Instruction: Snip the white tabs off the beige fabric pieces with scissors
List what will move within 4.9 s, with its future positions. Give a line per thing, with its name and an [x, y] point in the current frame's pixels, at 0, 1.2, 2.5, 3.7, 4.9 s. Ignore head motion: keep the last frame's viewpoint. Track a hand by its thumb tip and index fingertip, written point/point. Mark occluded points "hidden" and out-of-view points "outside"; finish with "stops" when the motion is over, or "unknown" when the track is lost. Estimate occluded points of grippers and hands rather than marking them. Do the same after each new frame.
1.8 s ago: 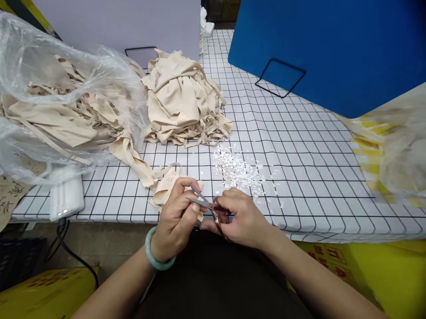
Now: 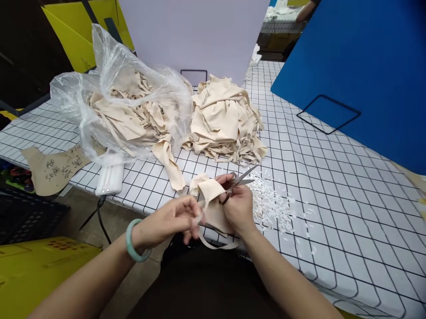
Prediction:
metal scissors: [233, 184] [231, 217] [236, 224] [279, 103] [207, 173]
beige fabric piece with straps: [212, 204] [219, 210] [219, 197] [226, 128] [224, 106]
left hand: [203, 222]/[200, 218] [216, 205]/[223, 219] [229, 214]/[234, 232] [219, 112]/[225, 116] [190, 192]/[179, 199]
right hand: [213, 189]/[217, 185] [217, 233]/[234, 233] [223, 233]/[247, 247] [240, 112]/[247, 112] [193, 181]/[200, 178]

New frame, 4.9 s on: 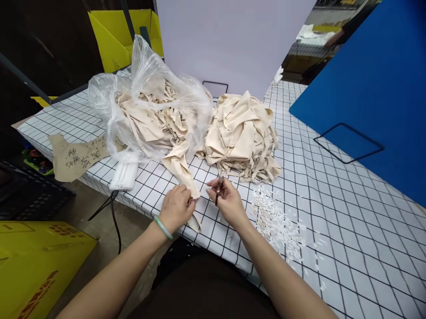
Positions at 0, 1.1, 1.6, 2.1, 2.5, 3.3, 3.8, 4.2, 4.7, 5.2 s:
metal scissors: [219, 184] [203, 203] [208, 224] [209, 213] [254, 228] [252, 233] [254, 233] [259, 237] [268, 243] [231, 216]
beige fabric piece with straps: [181, 172] [179, 174] [181, 190] [177, 185] [185, 195] [189, 197] [189, 197] [191, 198] [208, 228] [197, 214]
left hand: [200, 200]/[188, 206] [194, 213]/[194, 224] [194, 217]/[194, 233] [199, 177]/[199, 177] [239, 208]/[243, 223] [245, 216]/[246, 233] [249, 221]/[250, 238] [257, 225]/[258, 242] [219, 203]/[217, 209] [188, 175]/[185, 180]
right hand: [205, 191]/[211, 188] [206, 212]/[195, 209] [198, 221]/[202, 222] [194, 220]/[194, 219] [239, 236]/[253, 242] [239, 240]/[262, 256] [240, 238]/[263, 258] [247, 236]/[272, 264] [249, 238]/[254, 243] [211, 218]/[218, 212]

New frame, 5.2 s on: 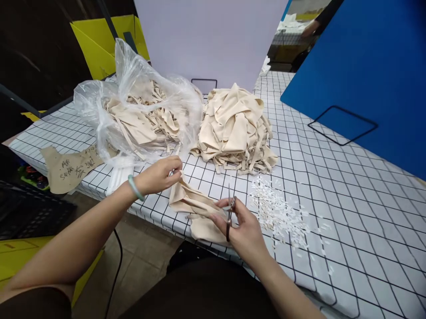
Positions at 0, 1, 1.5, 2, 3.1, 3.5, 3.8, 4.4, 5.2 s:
metal scissors: [230, 209] [249, 194] [216, 185] [263, 232] [268, 238] [306, 239] [228, 229] [243, 121] [236, 179]
beige fabric piece with straps: [198, 211] [214, 206] [200, 188] [236, 230] [224, 208] [243, 228] [216, 217] [223, 118] [230, 119]
left hand: [184, 172]/[181, 178] [212, 204]/[217, 210] [206, 171]/[210, 187] [250, 210]/[254, 229] [265, 226]/[269, 244] [255, 214]/[248, 228] [213, 233]/[222, 211] [252, 125]/[253, 114] [184, 153]/[185, 156]
right hand: [210, 213]/[217, 206] [222, 206]/[218, 190] [194, 192]/[202, 190] [249, 242]/[269, 247] [252, 243]/[277, 262] [282, 240]/[297, 243] [233, 243]/[232, 237] [243, 126]/[242, 129] [223, 179]/[227, 182]

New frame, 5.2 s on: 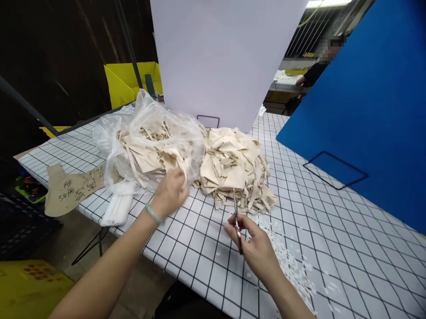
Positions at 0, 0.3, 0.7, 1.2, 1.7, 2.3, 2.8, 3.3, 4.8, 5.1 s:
metal scissors: [236, 222] [245, 238] [224, 242] [221, 218] [243, 227] [219, 207] [248, 266] [256, 281] [218, 277] [232, 246]
beige fabric piece with straps: [173, 162] [195, 243] [195, 251] [210, 233] [217, 246] [218, 260] [208, 241] [215, 242] [209, 252] [209, 251]
left hand: [186, 187]/[187, 191] [213, 291]/[214, 284] [193, 210]/[197, 211] [205, 236]/[203, 239] [208, 248]/[211, 256] [217, 249]/[224, 260] [236, 254]/[240, 273] [245, 261]/[252, 281] [183, 246]/[188, 242] [163, 226]/[164, 228]
right hand: [223, 221]/[227, 223] [231, 241]/[232, 238] [211, 252]/[223, 240] [217, 229]/[222, 223] [222, 239]/[227, 228] [206, 230]/[207, 221] [238, 282]/[250, 274] [244, 297]/[271, 314] [220, 276]/[224, 270] [222, 257]/[228, 246]

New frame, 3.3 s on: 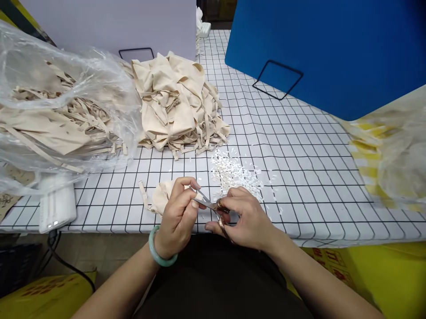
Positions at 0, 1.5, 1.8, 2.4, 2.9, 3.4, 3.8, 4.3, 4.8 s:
metal scissors: [213, 206] [184, 220] [189, 190] [191, 180] [184, 185] [197, 189] [204, 208] [207, 213] [209, 212]
beige fabric piece with straps: [162, 196] [172, 205] [169, 205] [170, 204] [160, 202] [166, 197] [170, 198] stops
left hand: [195, 198]/[204, 211] [148, 212]/[152, 206] [113, 206]/[117, 208] [160, 193]/[164, 194] [158, 227]/[161, 225] [166, 208]/[181, 214] [178, 203]/[190, 216] [190, 210]/[199, 225] [195, 211]/[204, 225]
right hand: [204, 224]/[227, 223] [186, 218]/[187, 212] [182, 203]/[185, 192] [178, 201]/[183, 190] [178, 196]/[174, 191] [170, 209]/[181, 202] [188, 228]/[201, 215] [193, 232]/[216, 226] [195, 228]/[222, 227]

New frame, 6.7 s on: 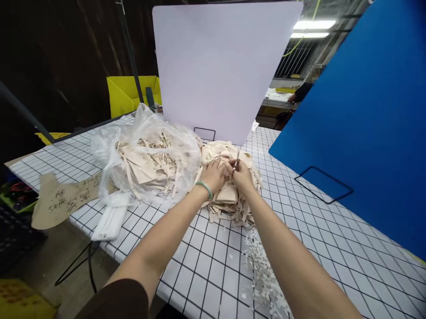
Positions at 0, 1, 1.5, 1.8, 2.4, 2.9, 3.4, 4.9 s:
metal scissors: hidden [202, 242] [212, 234] [237, 239] [229, 244] [220, 217] [246, 287] [275, 318]
beige fabric piece with straps: [226, 175] [228, 164] stops
beige fabric piece with straps: hidden [170, 225] [175, 229] [189, 237] [190, 251] [207, 269] [193, 262] [214, 265]
left hand: [222, 175]/[225, 167] [205, 297]/[204, 299] [179, 242]/[176, 250] [194, 257]/[189, 255] [199, 259]/[198, 272] [211, 282]/[215, 293] [228, 268]/[235, 290] [267, 297]/outside

